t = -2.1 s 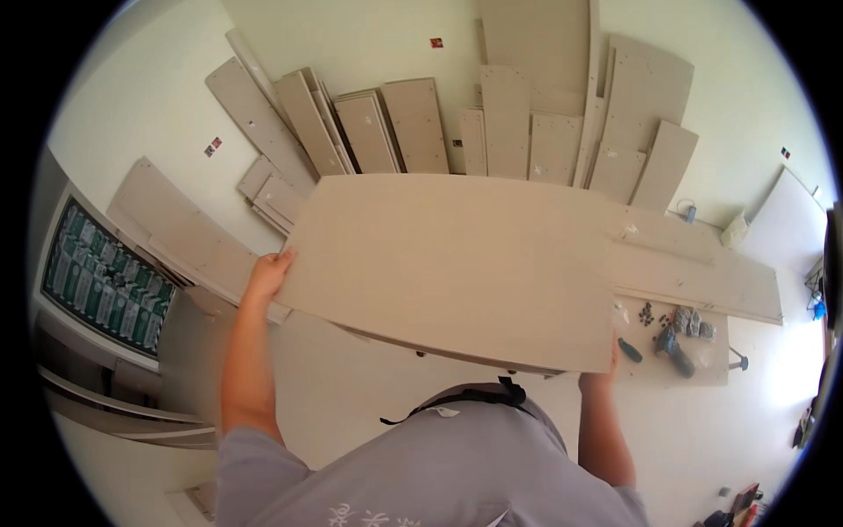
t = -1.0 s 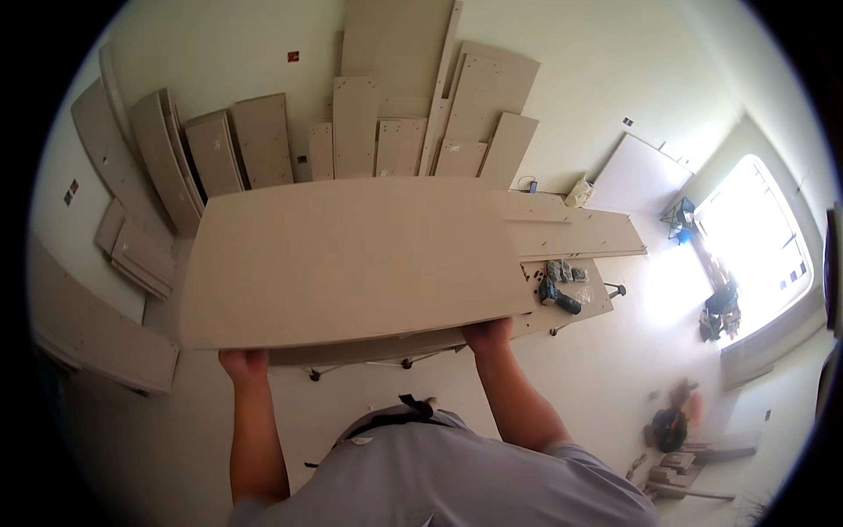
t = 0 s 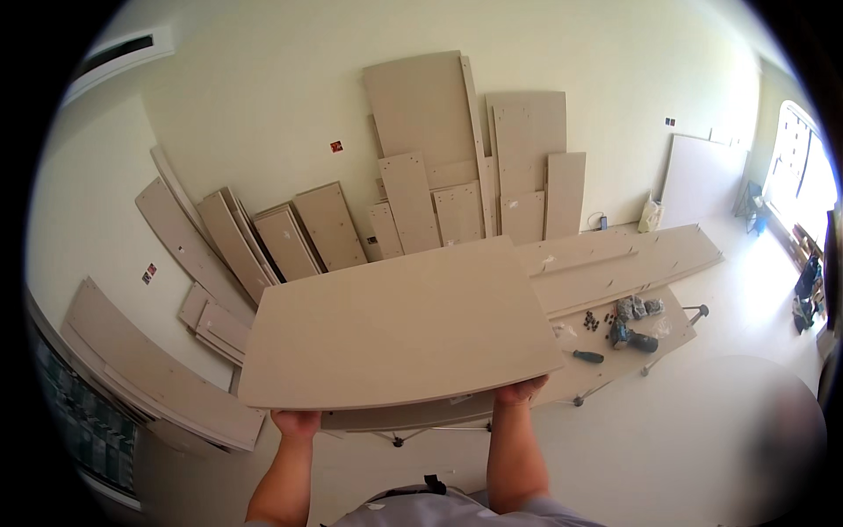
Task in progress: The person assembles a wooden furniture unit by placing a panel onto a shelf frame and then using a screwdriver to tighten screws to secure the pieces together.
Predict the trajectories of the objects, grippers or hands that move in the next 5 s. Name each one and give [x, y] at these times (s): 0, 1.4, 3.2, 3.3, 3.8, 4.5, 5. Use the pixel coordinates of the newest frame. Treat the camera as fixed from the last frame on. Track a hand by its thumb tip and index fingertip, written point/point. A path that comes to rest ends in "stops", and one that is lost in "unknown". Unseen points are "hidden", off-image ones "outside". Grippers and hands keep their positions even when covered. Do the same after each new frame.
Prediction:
assembled beige wooden shelf unit: [399, 332] [423, 351] [388, 348] [373, 333] [420, 330] [373, 354] [337, 362]
left hand: [281, 389]/[293, 372] [271, 394]/[282, 371] outside outside outside [400, 408]/[403, 386] [396, 441]/[397, 416]
right hand: [549, 371]/[534, 338] [505, 359]/[488, 340] [522, 286]/[518, 279] [513, 261]/[507, 258] [506, 230]/[511, 226] [415, 256]/[432, 261] [392, 253]/[414, 257]

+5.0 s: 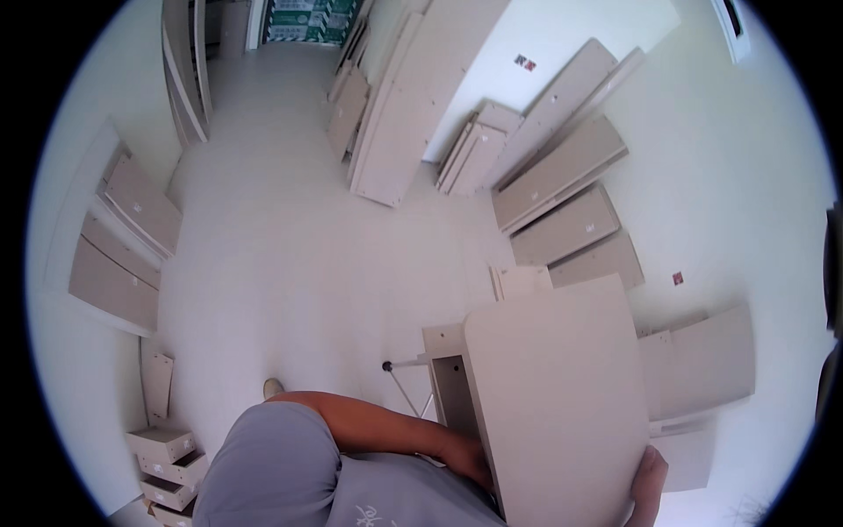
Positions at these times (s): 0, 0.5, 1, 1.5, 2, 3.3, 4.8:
assembled beige wooden shelf unit: [547, 395] [401, 263] [232, 282] [244, 397] [250, 425] [223, 408] [207, 441]
left hand: [488, 488]/[509, 477] [376, 399]/[392, 388] [263, 325]/[277, 318] [262, 444]/[255, 423] [288, 458]/[286, 443] [243, 401]/[253, 399] [375, 351]/[381, 352]
right hand: [652, 447]/[641, 456] [569, 292]/[576, 299] [290, 194]/[307, 199] [214, 333]/[223, 323] [209, 388]/[206, 371] [177, 368]/[172, 364] [210, 353]/[209, 356]

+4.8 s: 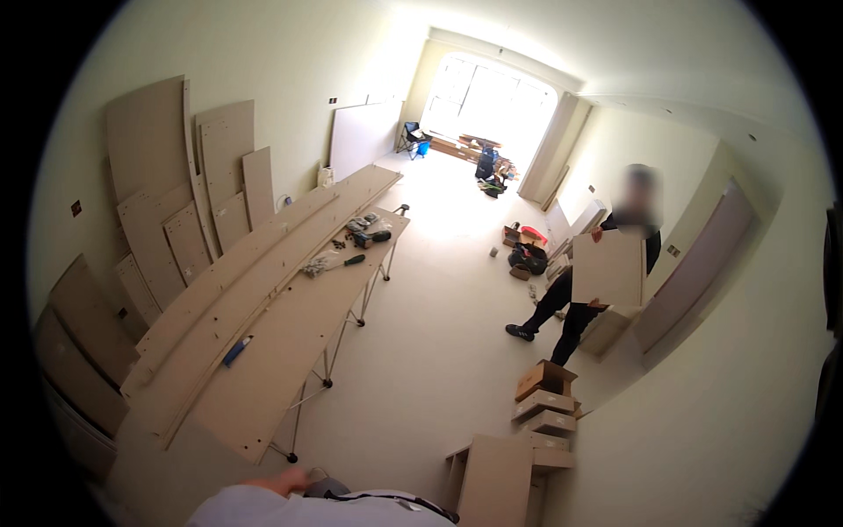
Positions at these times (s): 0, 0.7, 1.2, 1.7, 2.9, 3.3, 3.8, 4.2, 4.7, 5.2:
left hand: [314, 485]/[308, 480] [264, 425]/[266, 426] [257, 421]/[259, 424] [306, 313]/[300, 309] [325, 293]/[327, 292] [349, 266]/[348, 262] [325, 323]/[321, 319] [336, 372]/[329, 353] [356, 362]/[352, 347] [285, 436]/[278, 430]
right hand: outside [430, 467]/[434, 467] [443, 429]/[444, 433] [474, 362]/[473, 364] [461, 341]/[464, 345] [473, 372]/[476, 376] [451, 351]/[452, 355] [449, 321]/[458, 313] [447, 343]/[436, 349] [443, 498]/[444, 500]

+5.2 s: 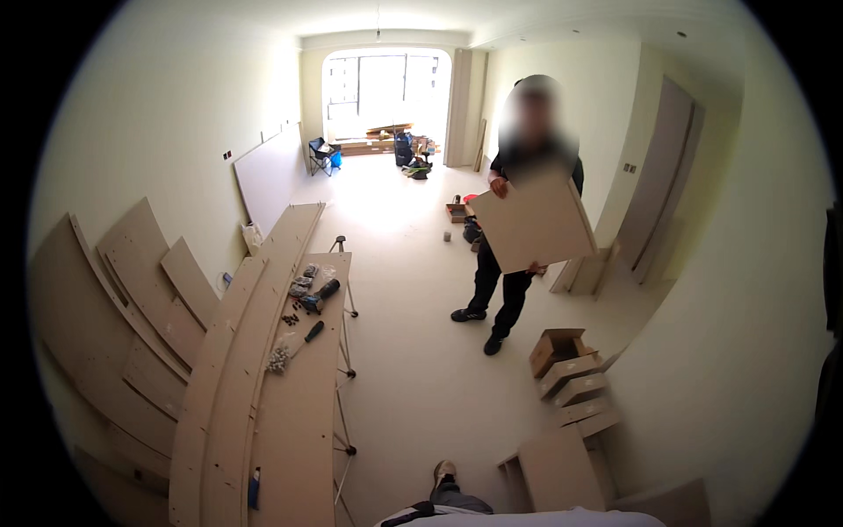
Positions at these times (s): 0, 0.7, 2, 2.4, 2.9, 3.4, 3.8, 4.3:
blue and silver utility knife: [254, 487] [254, 487] [258, 487] [265, 493] [297, 471] [306, 383] [300, 371] [300, 371]
left hand: outside outside [278, 504]/[268, 498] [283, 503]/[274, 503] [311, 486]/[305, 490] [314, 407]/[304, 409] [279, 396]/[282, 405] [273, 402]/[281, 410]
right hand: [513, 513]/[515, 514] [436, 494]/[434, 487] [533, 495]/[532, 489] [512, 478]/[512, 474] [487, 417]/[487, 418] [493, 408]/[495, 412] [439, 299]/[438, 295] [342, 132]/[327, 134]

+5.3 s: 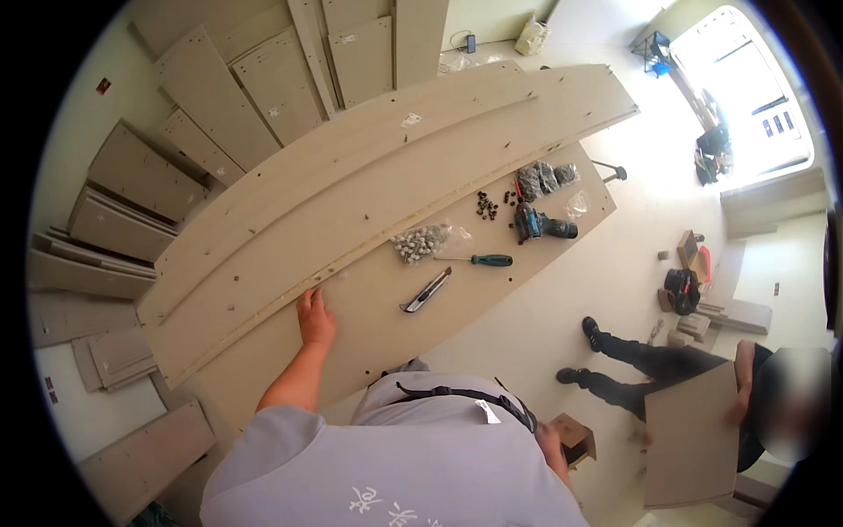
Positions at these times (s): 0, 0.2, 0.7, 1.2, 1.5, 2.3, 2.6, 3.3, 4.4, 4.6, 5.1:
clear plastic bag of silver fittings: [423, 242] [423, 242] [423, 242] [423, 242] [423, 242] [410, 239] [424, 245] [510, 222] [479, 245] stops
long narrow wooden strip: [329, 179] [329, 179] [329, 179] [329, 179] [329, 179] [329, 179] [329, 179] [329, 179] [329, 179] [329, 179] [362, 167]
left hand: [324, 309]/[317, 289] [310, 305]/[305, 294] [340, 281]/[337, 274] [434, 310]/[437, 305] [463, 223]/[463, 220] [427, 235]/[424, 223] [422, 234]/[411, 224] [479, 199]/[463, 209] [424, 238]/[412, 234] [404, 237]/[392, 229] [315, 204]/[299, 182]
right hand: [534, 430]/[536, 424] [533, 399]/[534, 391] [508, 459]/[507, 459] [500, 442]/[499, 437] [492, 459]/[492, 455] [482, 452]/[479, 450] [483, 435]/[483, 431] [547, 400]/[546, 398] [581, 367]/[577, 365] [583, 356]/[580, 356] [559, 377]/[559, 375]

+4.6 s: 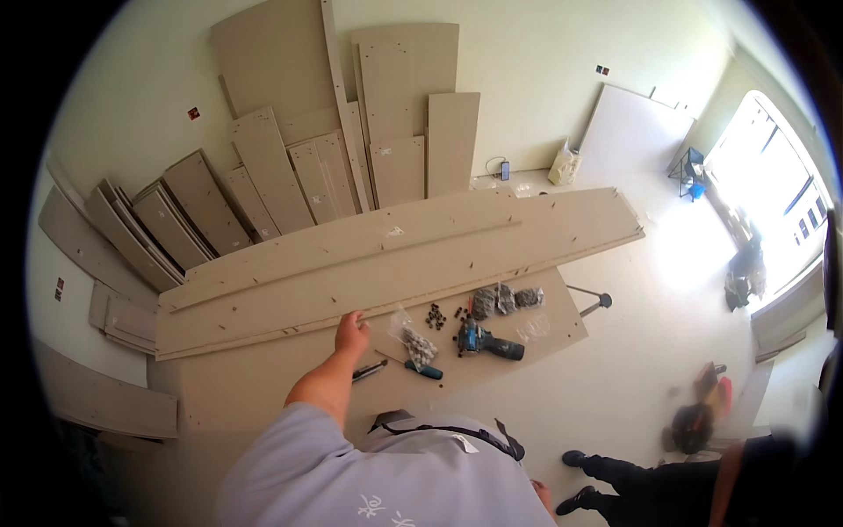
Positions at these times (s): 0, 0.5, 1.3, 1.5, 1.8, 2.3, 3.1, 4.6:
long narrow wooden strip: [342, 257] [351, 262] [366, 253] [387, 271] [393, 321] [423, 403] [497, 404] hidden
left hand: [361, 327]/[354, 318] [306, 282]/[300, 262] [292, 286]/[291, 270] [291, 308]/[291, 291] [278, 394]/[280, 384] [273, 480]/[279, 453] [309, 496]/[319, 487] unknown
right hand: [533, 481]/[532, 481] [481, 490]/[485, 489] [451, 491]/[456, 491] [451, 483]/[456, 480] [429, 506]/[432, 505] outside outside outside

